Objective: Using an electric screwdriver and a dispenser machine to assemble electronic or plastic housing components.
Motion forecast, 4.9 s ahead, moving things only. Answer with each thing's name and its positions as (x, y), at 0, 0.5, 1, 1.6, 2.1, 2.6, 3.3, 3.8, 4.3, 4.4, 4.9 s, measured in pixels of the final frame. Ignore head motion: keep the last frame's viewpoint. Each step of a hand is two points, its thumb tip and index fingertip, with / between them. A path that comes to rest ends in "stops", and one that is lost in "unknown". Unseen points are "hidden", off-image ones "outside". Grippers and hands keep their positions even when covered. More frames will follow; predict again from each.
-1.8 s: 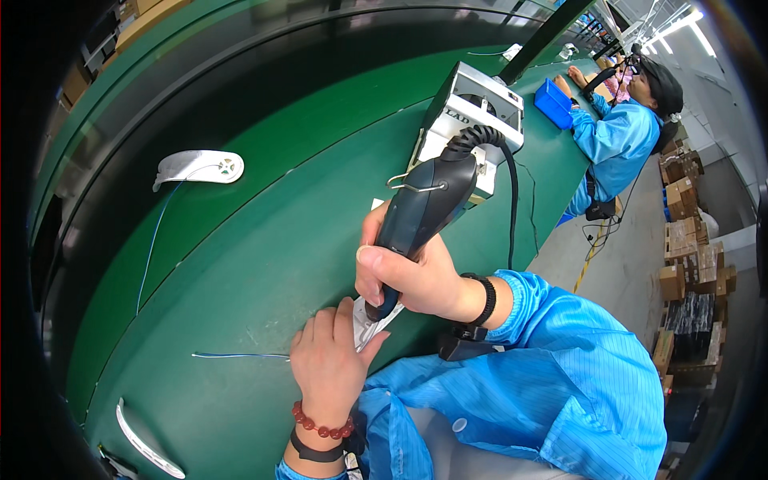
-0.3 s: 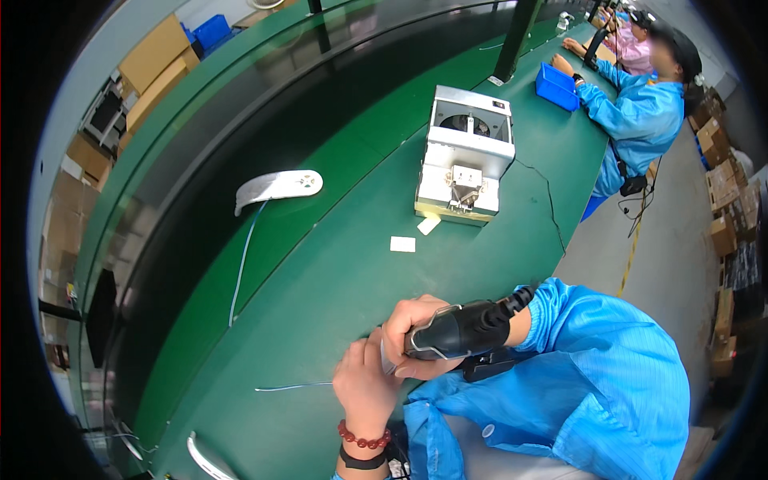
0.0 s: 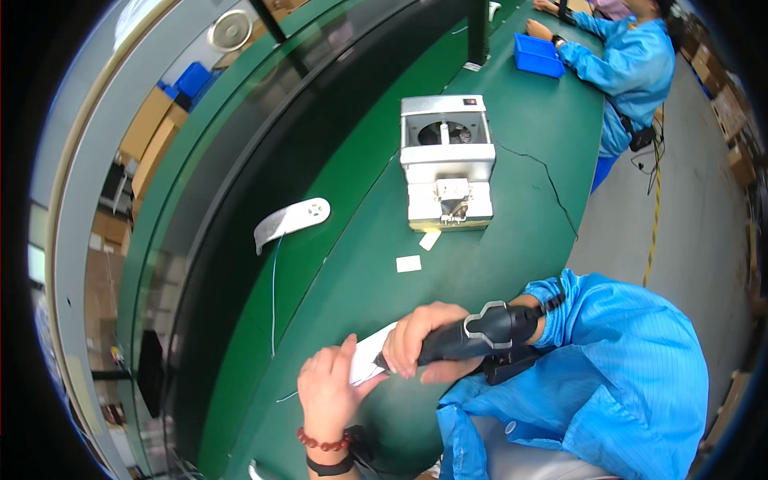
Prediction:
black electric screwdriver: (468, 336) (464, 372) (422, 382) (533, 170) (478, 155) (471, 158) (474, 159) (466, 169) (456, 176) (453, 169) (466, 290)
white plastic housing with wire: (366, 358) (255, 297) (273, 277) stops
white plastic housing with wire: (289, 220) (289, 220) (288, 215) (376, 372) (425, 340) (427, 343) (430, 345) stops
left hand: (380, 377)/(351, 340) (256, 309)/(231, 286) (277, 230)/(270, 217) (385, 392)/(367, 382) (412, 370)/(398, 353) stops
right hand: (423, 381)/(417, 360) (410, 391)/(412, 366) (398, 392)/(399, 375) (472, 206)/(475, 188) (421, 190)/(438, 183) (417, 192)/(434, 187) (417, 187)/(432, 182) (411, 196)/(424, 189) (402, 207)/(414, 200) (397, 202)/(415, 204) (412, 335)/(409, 301)

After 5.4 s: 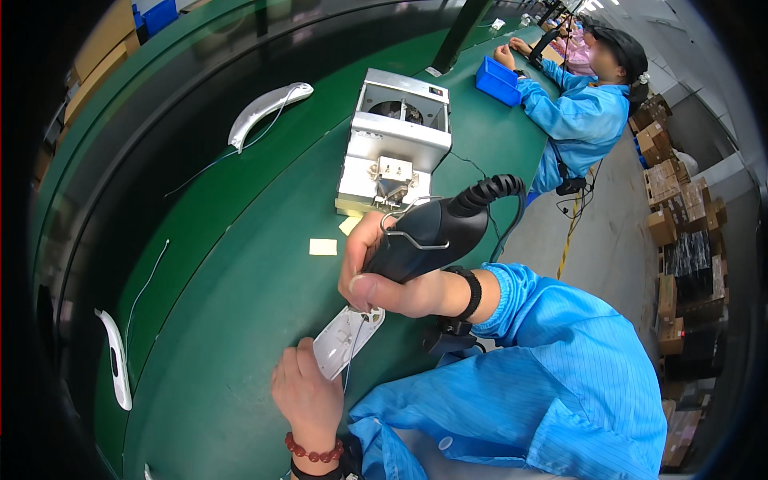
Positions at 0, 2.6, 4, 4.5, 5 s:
black electric screwdriver: (420, 242) (443, 165) (358, 401) (362, 414) (374, 432)
white plastic housing with wire: (343, 344) (322, 384) (306, 403) stops
left hand: (324, 367)/(309, 344) (307, 407)/(286, 391) (299, 416)/(279, 397) stops
right hand: (349, 292)/(358, 275) (361, 171)/(374, 177) (299, 443)/(291, 415) (299, 448)/(295, 424) (306, 462)/(301, 434)

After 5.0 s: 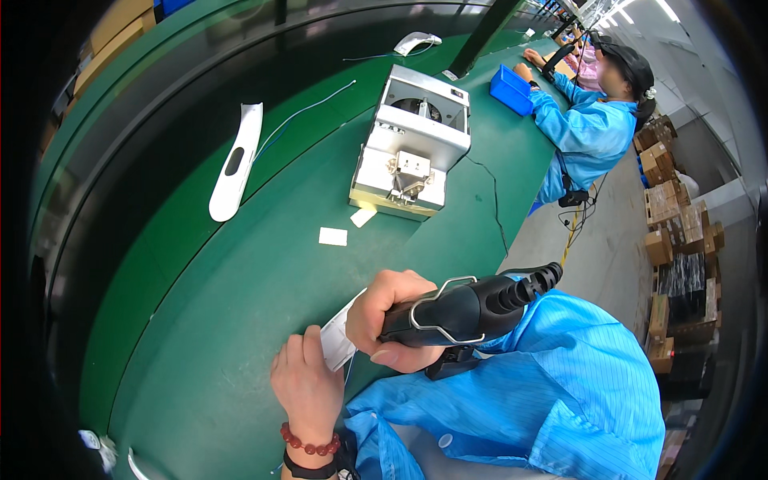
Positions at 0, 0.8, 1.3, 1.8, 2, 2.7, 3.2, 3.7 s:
black electric screwdriver: (446, 314) (524, 143) (514, 134) (507, 121) (495, 140) (478, 257) (485, 254) (484, 292)
white plastic housing with wire: (338, 340) (354, 335) (354, 337) (354, 336) (355, 336) (352, 333) (354, 328) (355, 327)
right hand: (367, 362)/(368, 326) (462, 141)/(475, 133) (459, 126)/(468, 122) (451, 116)/(459, 117) (440, 141)/(449, 147) (410, 305)/(420, 281) (418, 294)/(426, 278) (420, 331)/(423, 300)

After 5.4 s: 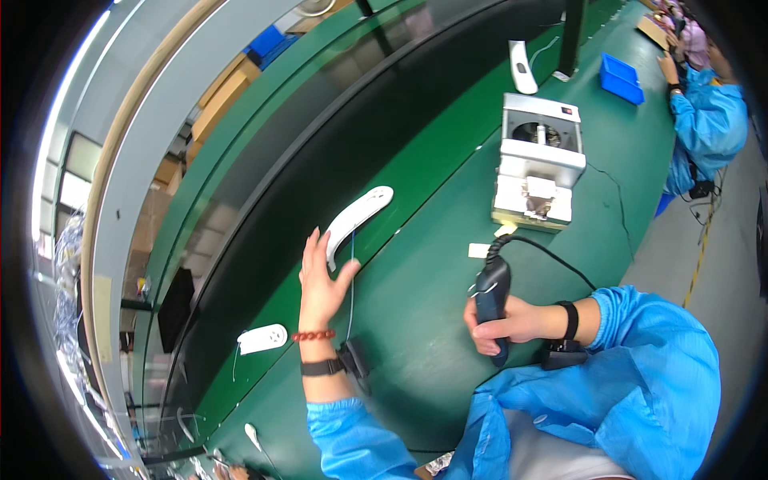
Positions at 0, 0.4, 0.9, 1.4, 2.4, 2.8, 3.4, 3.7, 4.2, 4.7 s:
black electric screwdriver: (492, 300) (491, 302) (481, 307) (635, 171) (592, 150) (590, 146) (608, 165) (550, 249) (534, 273) (549, 303)
white plastic housing with wire: (354, 218) (473, 145) stops
white plastic housing with wire: (262, 338) (262, 338) (280, 324) (451, 346) (476, 337) (474, 339) (472, 347) (452, 347) (442, 353) (442, 353)
left hand: (355, 267)/(326, 234) (332, 276)/(331, 263) (263, 334)/(259, 319) (436, 360)/(410, 355) (464, 359)/(435, 338) (464, 360)/(435, 339) (472, 363)/(444, 337) (480, 361)/(464, 348) (474, 361)/(466, 360) (469, 364)/(465, 362)
right hand: (475, 336)/(476, 330) (475, 333)/(476, 330) (464, 341)/(473, 339) (587, 178)/(589, 169) (548, 156)/(555, 150) (548, 153)/(554, 148) (563, 168)/(563, 163) (518, 262)/(507, 267) (493, 294)/(490, 294) (490, 348)/(491, 332)

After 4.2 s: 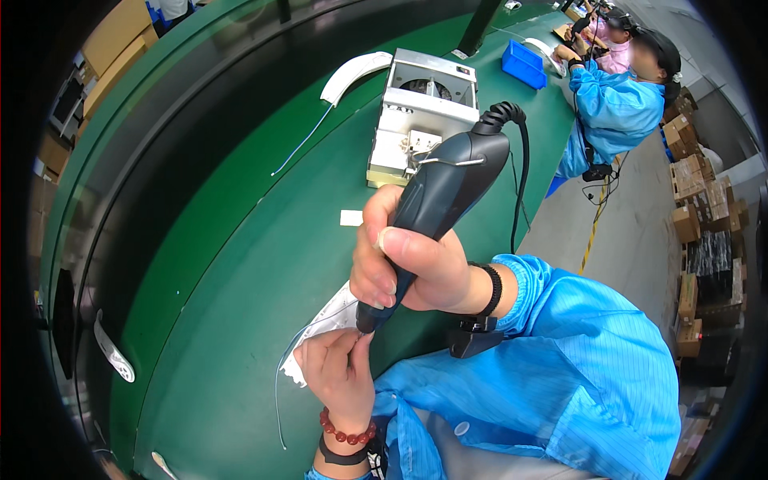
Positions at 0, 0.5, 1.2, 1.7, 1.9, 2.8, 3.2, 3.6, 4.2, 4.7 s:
black electric screwdriver: (434, 206) (458, 242) (412, 217) (400, 223) (394, 226) (384, 254) (480, 200) (520, 114) (514, 109) (486, 141)
white plastic housing with wire: (324, 329) (324, 329) (337, 323) (334, 326) (335, 328) (332, 336) (341, 333) (342, 340) (342, 343) (343, 348)
left hand: (366, 337)/(356, 336) (361, 342)/(356, 339) (365, 333)/(309, 308) (364, 338)/(308, 311) (360, 343)/(308, 318) (351, 349)/(305, 330) (350, 344)/(309, 324) (351, 357)/(308, 339) stops
right hand: (382, 234)/(377, 238) (387, 307)/(384, 287) (343, 251)/(355, 240) (338, 258)/(344, 243) (332, 261)/(338, 245) (311, 300)/(322, 281) (402, 235)/(392, 214) (451, 112)/(463, 103) (450, 108)/(458, 99) (423, 151)/(436, 154)

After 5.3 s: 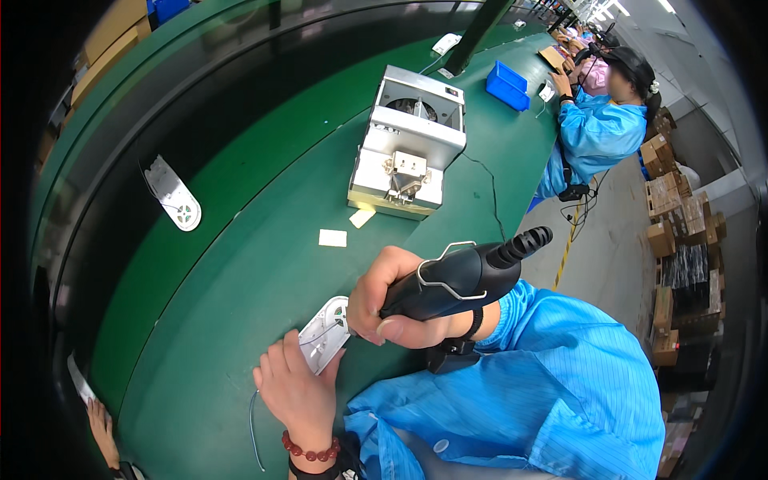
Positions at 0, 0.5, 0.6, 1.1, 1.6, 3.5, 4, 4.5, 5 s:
black electric screwdriver: (444, 286) (431, 287) (429, 290) (426, 302) (519, 156) (401, 298) (387, 288) (368, 269) (365, 264)
right hand: (377, 334)/(373, 303) (365, 333)/(368, 313) (363, 333)/(366, 314) (352, 348)/(355, 323) (454, 149)/(463, 139) (332, 354)/(329, 321) (324, 342)/(323, 311) (308, 314)/(317, 302) (310, 311)/(314, 294)

